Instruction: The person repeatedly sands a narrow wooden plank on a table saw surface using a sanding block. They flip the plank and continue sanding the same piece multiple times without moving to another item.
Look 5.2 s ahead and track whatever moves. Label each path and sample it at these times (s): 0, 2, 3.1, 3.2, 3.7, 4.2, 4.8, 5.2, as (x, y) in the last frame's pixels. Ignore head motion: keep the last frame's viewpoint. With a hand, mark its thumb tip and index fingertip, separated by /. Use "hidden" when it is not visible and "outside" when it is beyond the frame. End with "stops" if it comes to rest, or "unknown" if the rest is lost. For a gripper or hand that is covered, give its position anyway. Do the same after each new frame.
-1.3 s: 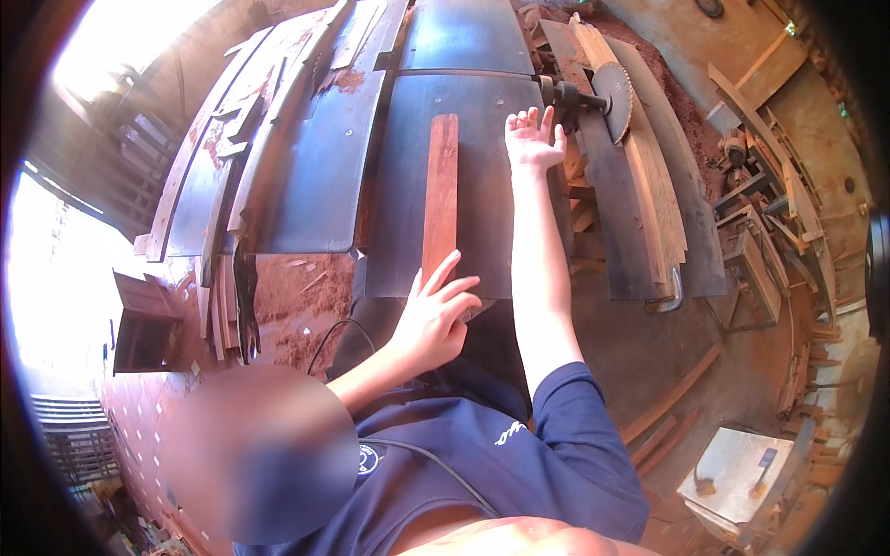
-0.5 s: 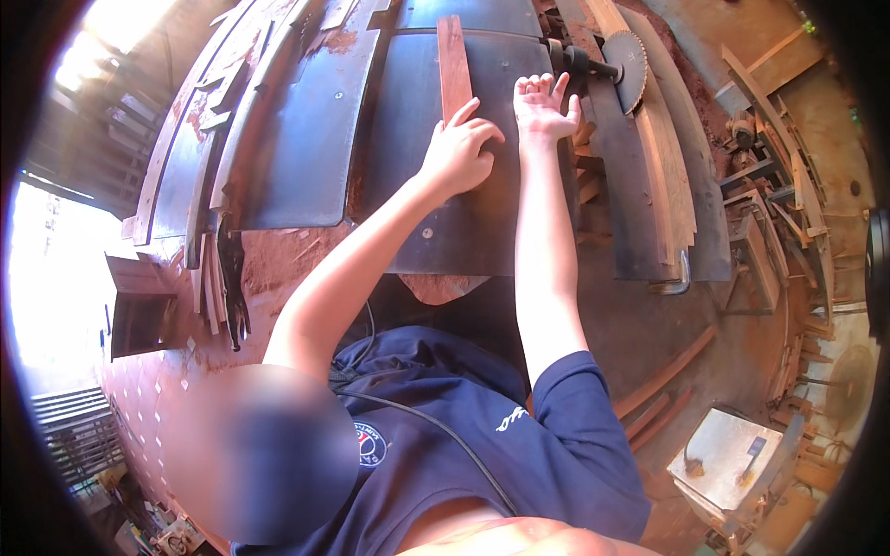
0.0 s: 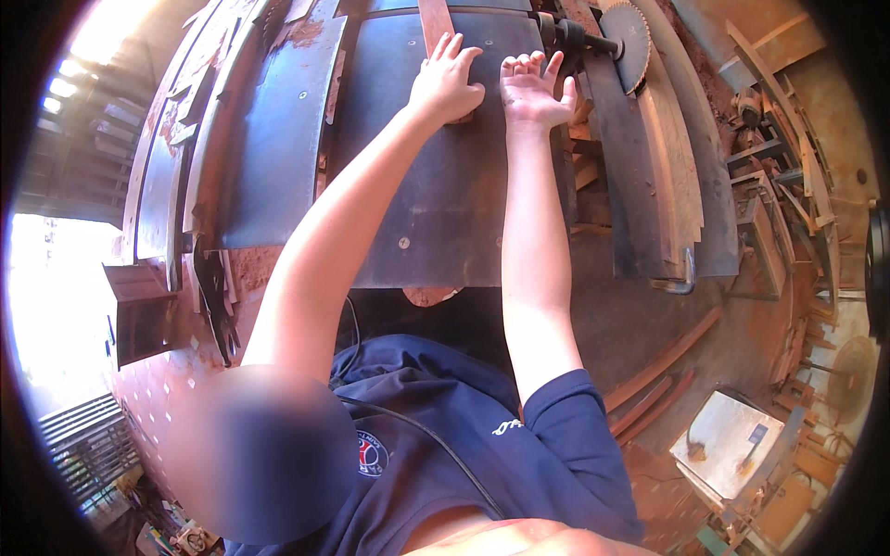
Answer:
narrow reddish wooden plank: (438, 31) hidden (425, 138) (415, 179) (421, 181) (434, 172) stops
right hand: (573, 79)/(559, 53) (546, 70)/(534, 45) (577, 79)/(561, 56) (575, 78)/(560, 56) (572, 75)/(557, 53) (575, 76)/(558, 54) (595, 88)/(583, 60) (585, 81)/(569, 53)

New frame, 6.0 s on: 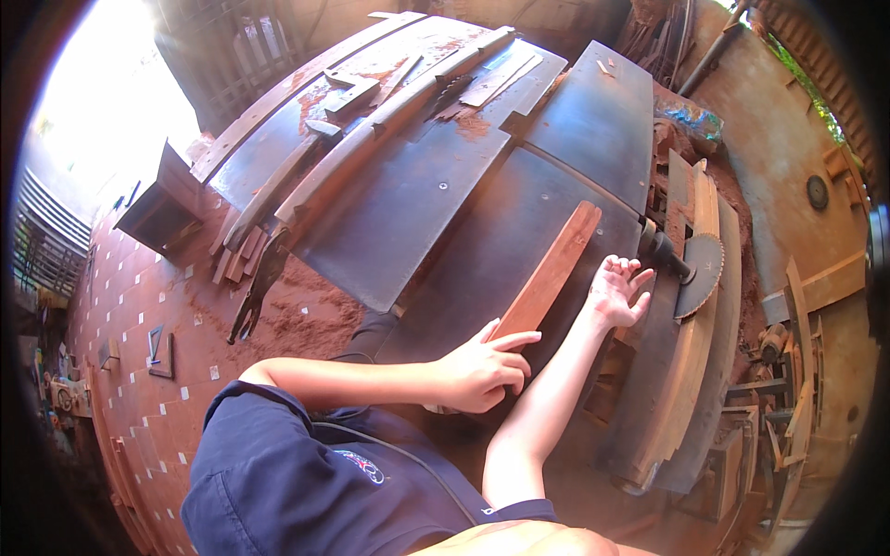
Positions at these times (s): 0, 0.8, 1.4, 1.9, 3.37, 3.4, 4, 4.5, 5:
narrow reddish wooden plank: (548, 275) (577, 213) (594, 188) (594, 182) (603, 152) (602, 150) (616, 119) (617, 118) (604, 133)
left hand: (494, 384)/(507, 392) (537, 289)/(543, 297) (568, 248)/(585, 244) (569, 244)/(595, 231) (608, 200)/(604, 203) (608, 198)/(604, 200) (621, 156)/(621, 161) (622, 154)/(632, 155) (604, 183)/(623, 173)
right hand: (651, 296)/(652, 269) (641, 286)/(640, 260) (638, 285)/(637, 260) (639, 283)/(641, 260) (632, 269)/(634, 249) (632, 268)/(633, 247) (629, 260)/(628, 238) unknown

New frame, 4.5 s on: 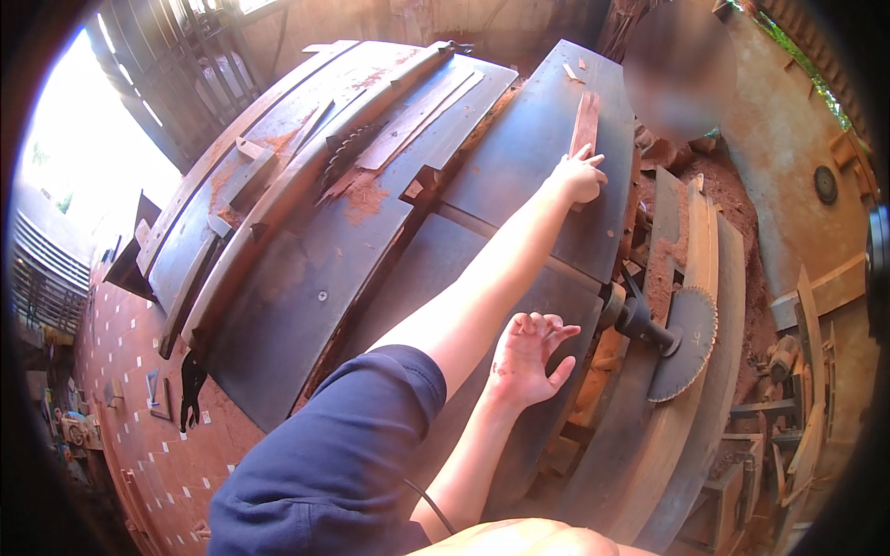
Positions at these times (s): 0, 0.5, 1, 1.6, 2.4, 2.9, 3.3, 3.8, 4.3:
narrow reddish wooden plank: (583, 139) (558, 167) (427, 357) (364, 448) (384, 416) (445, 312) (471, 280) (495, 243) (511, 220)
left hand: (590, 187)/(605, 184) (561, 234)/(586, 218) (398, 444)/(430, 446) (345, 511)/(364, 521) (366, 482)/(384, 490) (436, 386)/(473, 366) (464, 351)/(502, 303) (490, 317)/(518, 266) (503, 292)/(530, 254)

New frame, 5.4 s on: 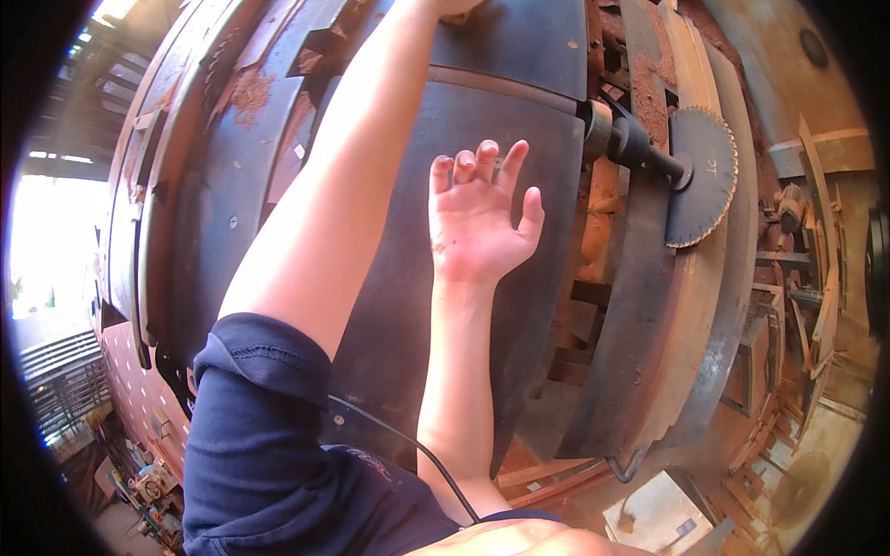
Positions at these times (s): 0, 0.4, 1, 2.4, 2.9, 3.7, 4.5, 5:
narrow reddish wooden plank: (456, 17) (458, 14) (461, 9) (322, 385) (329, 379) (358, 262) (420, 85) (451, 38)
left hand: outside outside (472, 0)/outside (350, 467)/(362, 466) (351, 458)/(364, 456) (378, 352)/(388, 335) (442, 185)/(455, 157) (462, 113)/(471, 94)
right hand: (541, 191)/(526, 146) (527, 193)/(519, 149) (550, 191)/(540, 144) (579, 185)/(570, 148) (579, 187)/(570, 148) (591, 192)/(580, 157) (583, 173)/(568, 165) (580, 165)/(563, 165)

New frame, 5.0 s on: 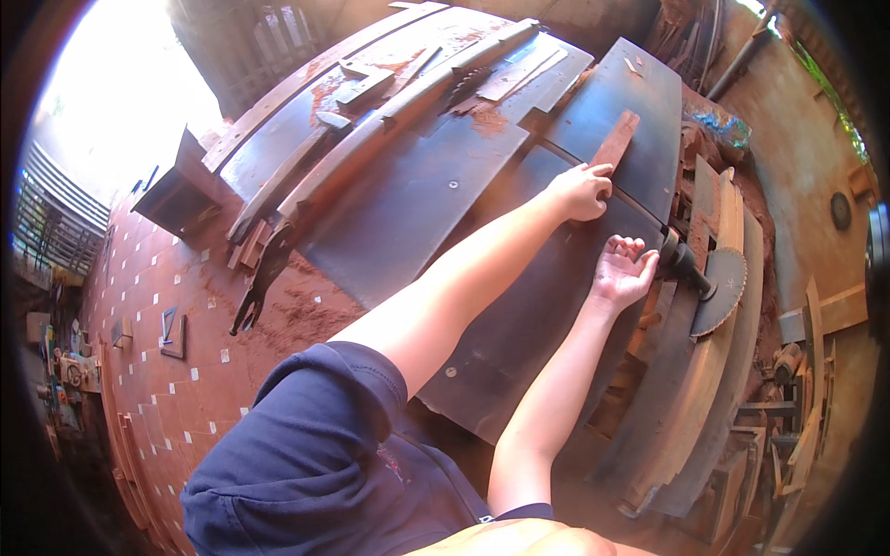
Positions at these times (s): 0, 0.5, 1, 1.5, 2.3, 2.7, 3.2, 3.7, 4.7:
narrow reddish wooden plank: (608, 156) (623, 133) (624, 118) (603, 128) (601, 155) (512, 299) (493, 332) (504, 315) (578, 186)
left hand: (597, 204)/(604, 195) (608, 173)/(616, 168) (616, 133)/(625, 128) (617, 122)/(628, 116) (580, 204)/(576, 158) (453, 388)/(463, 327) (434, 419)/(445, 358) (448, 401)/(459, 337) (562, 241)/(572, 192)
right hand: (658, 253)/(650, 250) (646, 246)/(641, 240) (631, 242)/(629, 228) (636, 248)/(635, 231) (657, 267)/(654, 241) (656, 266)/(651, 242) (654, 269)/(650, 245) stops

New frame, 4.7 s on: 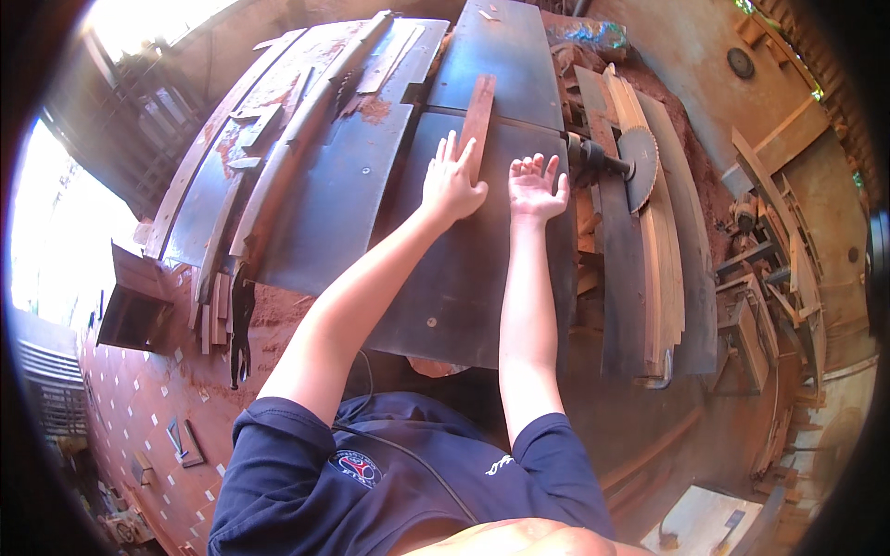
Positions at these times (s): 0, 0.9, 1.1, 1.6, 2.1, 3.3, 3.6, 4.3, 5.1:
narrow reddish wooden plank: (474, 132) (487, 97) (492, 106) hidden hidden (455, 276) (450, 275) (465, 215) (484, 137)
left hand: (480, 182)/(471, 139) (497, 121)/(489, 101) (497, 107)/(492, 89) (498, 76)/(495, 64) (496, 75)/(492, 68) (434, 387)/(445, 356) (442, 385)/(451, 353) (468, 302)/(473, 278) (499, 194)/(487, 156)

